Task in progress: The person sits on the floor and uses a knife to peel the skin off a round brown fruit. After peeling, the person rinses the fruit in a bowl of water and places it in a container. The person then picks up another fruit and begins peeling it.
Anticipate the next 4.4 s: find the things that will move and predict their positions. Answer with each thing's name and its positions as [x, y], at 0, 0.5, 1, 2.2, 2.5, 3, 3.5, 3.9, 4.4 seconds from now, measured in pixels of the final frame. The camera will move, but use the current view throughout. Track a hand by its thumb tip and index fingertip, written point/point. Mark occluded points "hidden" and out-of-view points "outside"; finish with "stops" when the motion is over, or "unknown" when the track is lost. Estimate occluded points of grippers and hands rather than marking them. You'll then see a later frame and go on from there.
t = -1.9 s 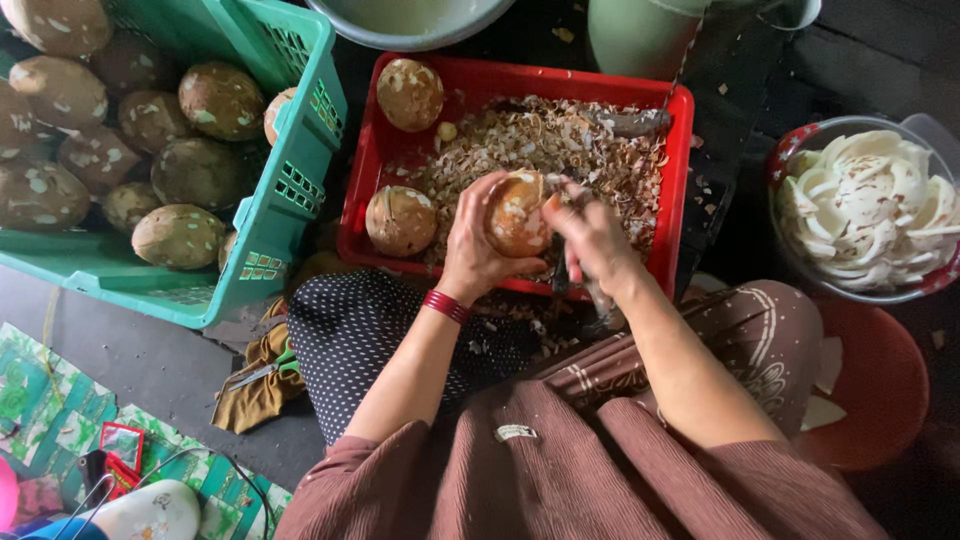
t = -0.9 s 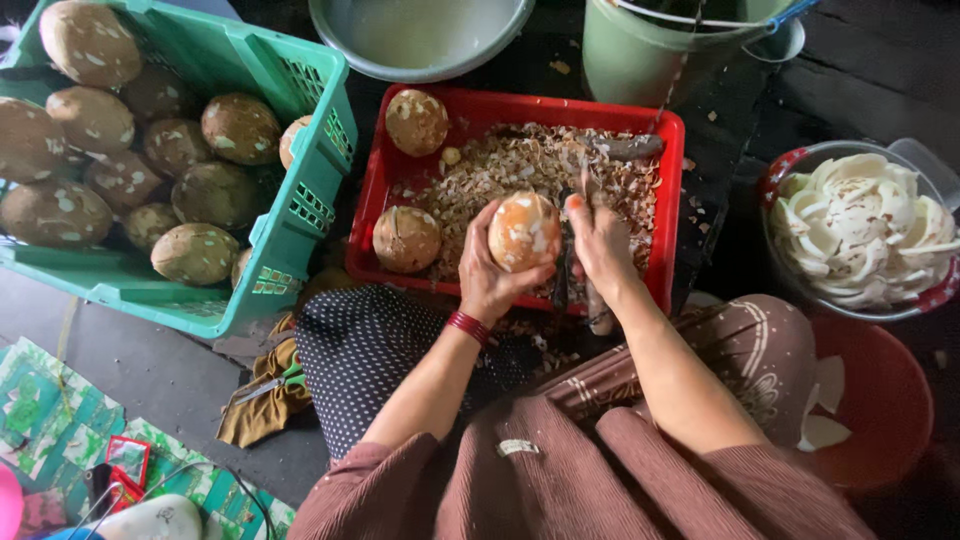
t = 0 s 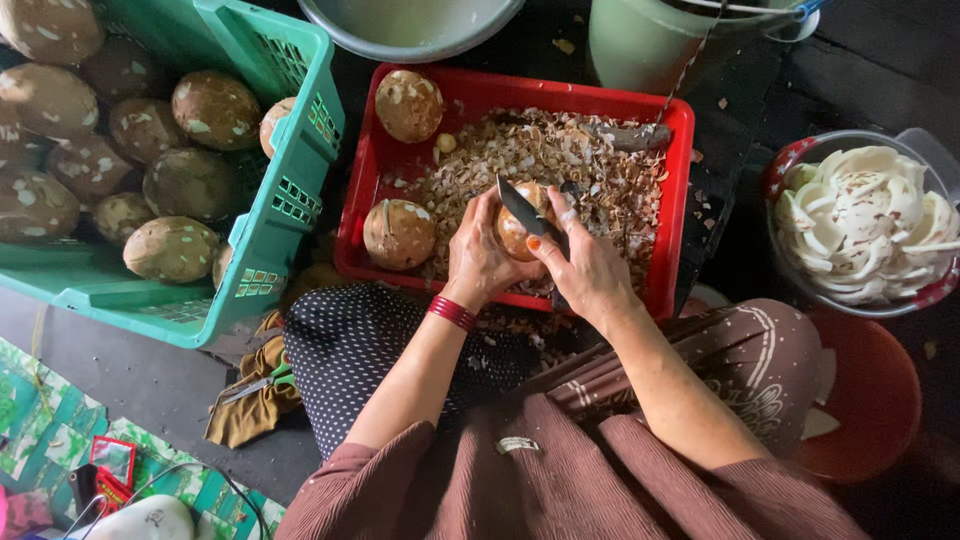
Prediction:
round brown coconut: [525, 219] [516, 224] [497, 225] [502, 216] [502, 216] [496, 221] [492, 225] [492, 218] [487, 209]
dark-bladed knife: [542, 229] [580, 257] [552, 260] [524, 234] [549, 247] [554, 257] [559, 273] [545, 217] [501, 241]
left hand: [544, 259]/[502, 185] [544, 262]/[487, 193] [522, 266]/[485, 194] [517, 257]/[484, 186] [530, 252]/[487, 185] [513, 258]/[477, 185] [506, 257]/[472, 181] [508, 257]/[471, 178] [495, 259]/[468, 175]
right hand: [529, 235]/[554, 177] [561, 196]/[565, 191] [531, 223]/[535, 208] [511, 234]/[532, 207] [521, 208]/[522, 208] [545, 210]/[538, 233] [534, 222]/[539, 254] [528, 216]/[526, 198] [490, 252]/[516, 186]

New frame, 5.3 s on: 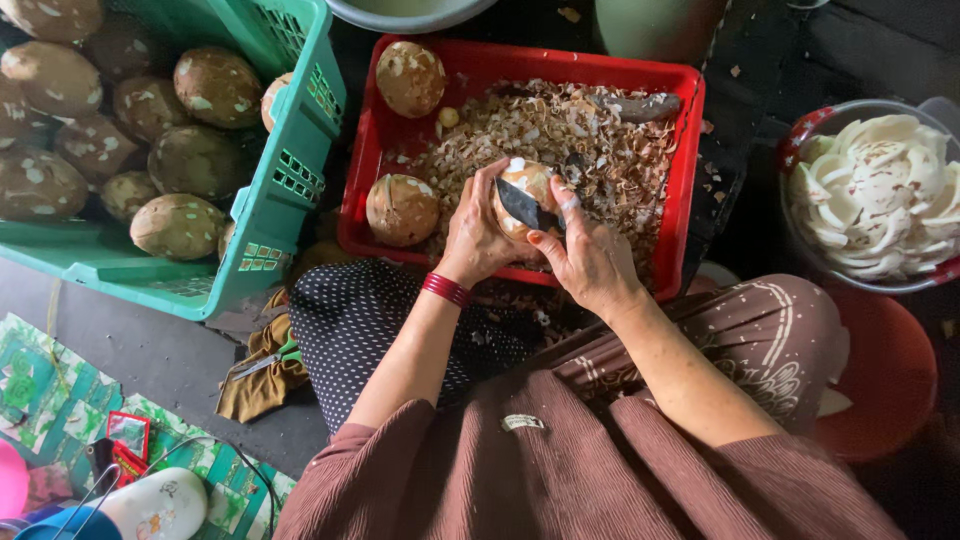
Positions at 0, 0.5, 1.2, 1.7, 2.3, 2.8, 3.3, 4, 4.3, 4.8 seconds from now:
dark-bladed knife: [543, 222] [558, 219] [549, 210] [593, 244] [539, 210] [541, 221] [585, 254] [533, 235] [542, 207] [536, 213]
right hand: [531, 232]/[558, 173] [549, 215]/[569, 175] [538, 215]/[559, 181] [571, 177]/[584, 153] [528, 224]/[558, 174] [541, 220]/[572, 178] [575, 185]/[566, 210] [523, 246]/[555, 173] [528, 209]/[555, 163] [523, 225]/[559, 170]

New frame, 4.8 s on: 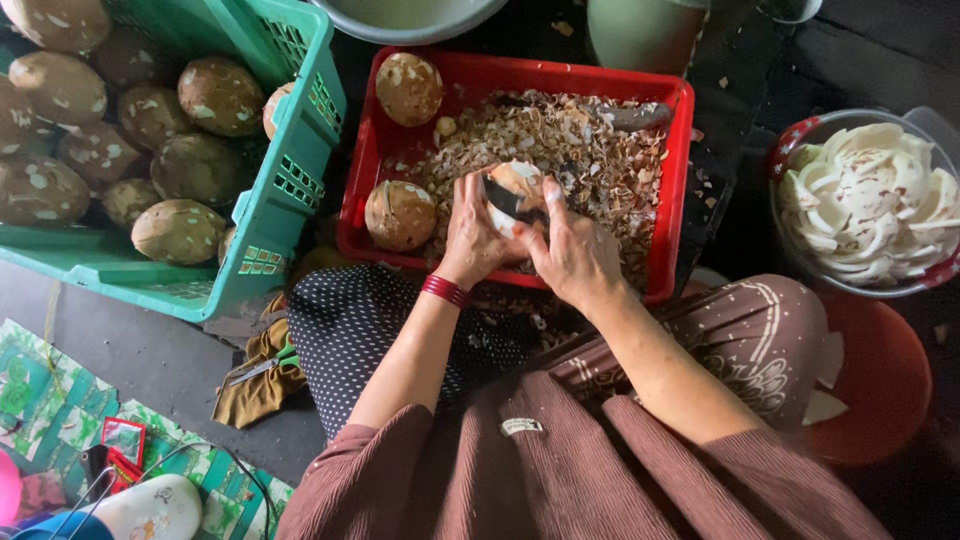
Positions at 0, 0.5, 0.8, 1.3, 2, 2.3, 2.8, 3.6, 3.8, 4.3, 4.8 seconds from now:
dark-bladed knife: [530, 216] [546, 211] [568, 211] [590, 257] [554, 212] [589, 253] [577, 241] [531, 230] [545, 204] [548, 197] [539, 202]
left hand: [536, 239]/[493, 166] [544, 254]/[503, 171] [542, 258]/[509, 172] [537, 252]/[498, 166] [544, 247]/[503, 168] [543, 254]/[504, 170] [544, 251]/[484, 166] [541, 245]/[497, 170] [541, 250]/[499, 174] [545, 249]/[499, 176] [546, 240]/[495, 173]
right hand: [517, 227]/[552, 175] [539, 211]/[559, 184] [552, 189]/[555, 205] [571, 189]/[561, 208] [542, 216]/[564, 171] [574, 194]/[574, 184] [555, 202]/[557, 181] [522, 232]/[552, 174] [527, 205]/[546, 173] [541, 193]/[554, 187] [536, 205]/[551, 184]

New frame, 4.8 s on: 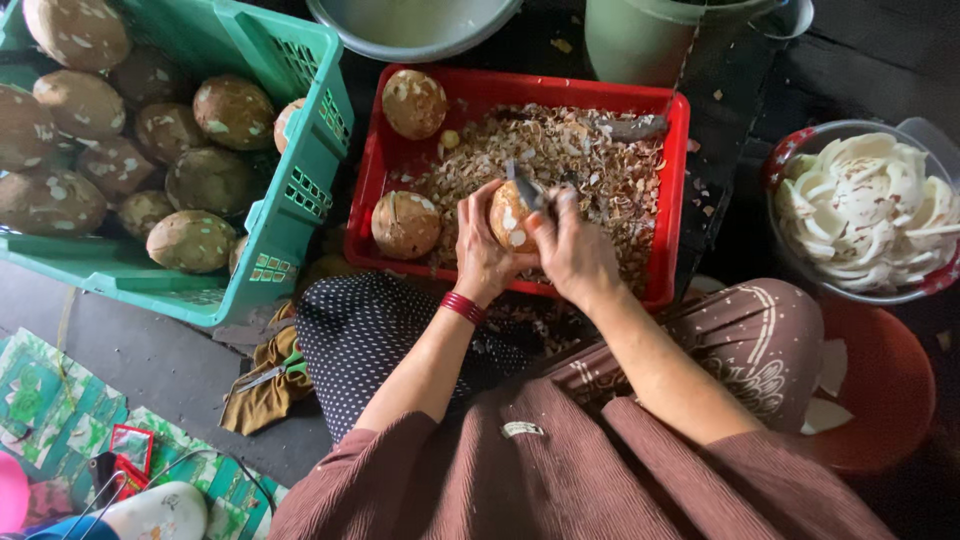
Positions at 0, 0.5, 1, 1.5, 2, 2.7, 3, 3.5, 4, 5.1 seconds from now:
dark-bladed knife: [540, 210] [584, 256] [530, 231] [542, 231] [543, 231] [543, 227] [543, 216] [571, 233] [550, 216] [531, 233]
right hand: [537, 213]/[551, 193] [553, 206]/[553, 197] [520, 240]/[551, 191] [532, 234]/[556, 189] [524, 237]/[554, 190] [531, 232]/[557, 191] [533, 217]/[555, 198] [544, 223]/[556, 202] [535, 219]/[555, 200] [515, 242]/[546, 180]

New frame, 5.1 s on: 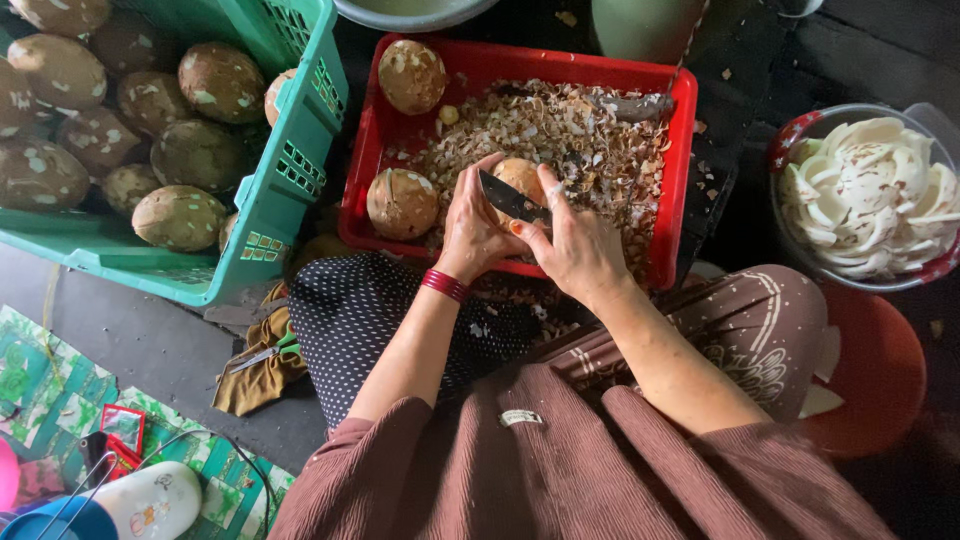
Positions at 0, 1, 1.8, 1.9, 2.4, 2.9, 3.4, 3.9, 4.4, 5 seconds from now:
dark-bladed knife: [531, 214] [526, 222] [529, 221] [527, 220] [528, 215] [620, 212] [547, 208] [530, 201] [530, 198] [575, 245]
left hand: [536, 236]/[496, 156] [538, 233]/[498, 154] [541, 238]/[503, 154] [540, 234]/[502, 153] [538, 243]/[505, 158] [535, 250]/[519, 162] [538, 233]/[502, 149] [532, 223]/[502, 147] [533, 233]/[507, 152] [527, 241]/[487, 152]
right hand: [514, 223]/[547, 160] [516, 226]/[550, 167] [521, 230]/[561, 167] [519, 234]/[558, 167] [518, 227]/[555, 173] [605, 204]/[590, 152] [528, 207]/[554, 149] [517, 212]/[548, 152] [521, 209]/[545, 159] [551, 169]/[543, 188]

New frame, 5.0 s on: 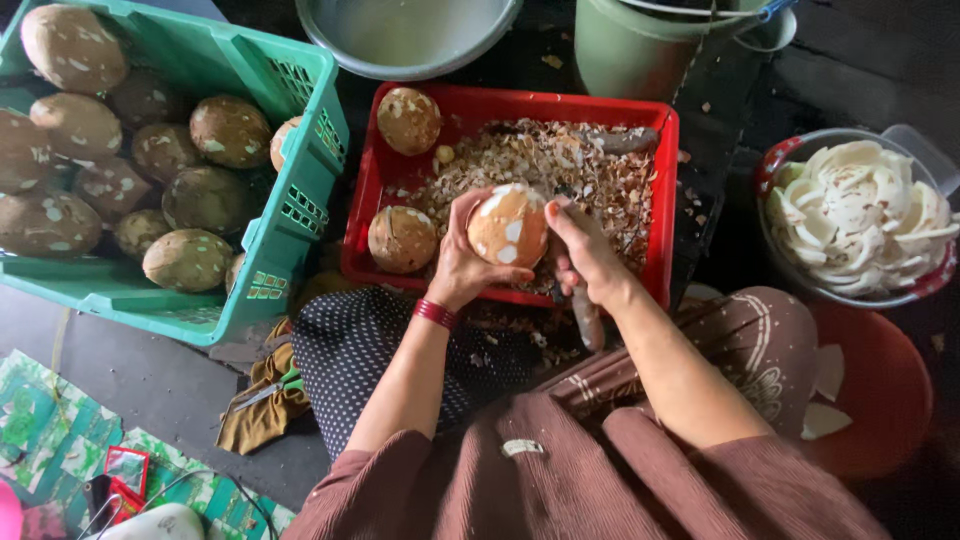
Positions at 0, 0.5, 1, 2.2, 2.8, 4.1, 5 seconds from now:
dark-bladed knife: [578, 278] [533, 243] [530, 250] [582, 277] [584, 279] [583, 271] [601, 280]
left hand: [531, 276]/[489, 193] [541, 268]/[505, 189] [544, 256]/[505, 189] [532, 277]/[482, 191] [535, 275]/[474, 191] [546, 280]/[481, 208] [547, 278]/[494, 209]
right hand: [551, 207]/[544, 224] [519, 253]/[550, 199] [528, 255]/[553, 207] [558, 209]/[548, 224] [555, 211]/[543, 224] [550, 216]/[547, 233] [574, 206]/[564, 221]

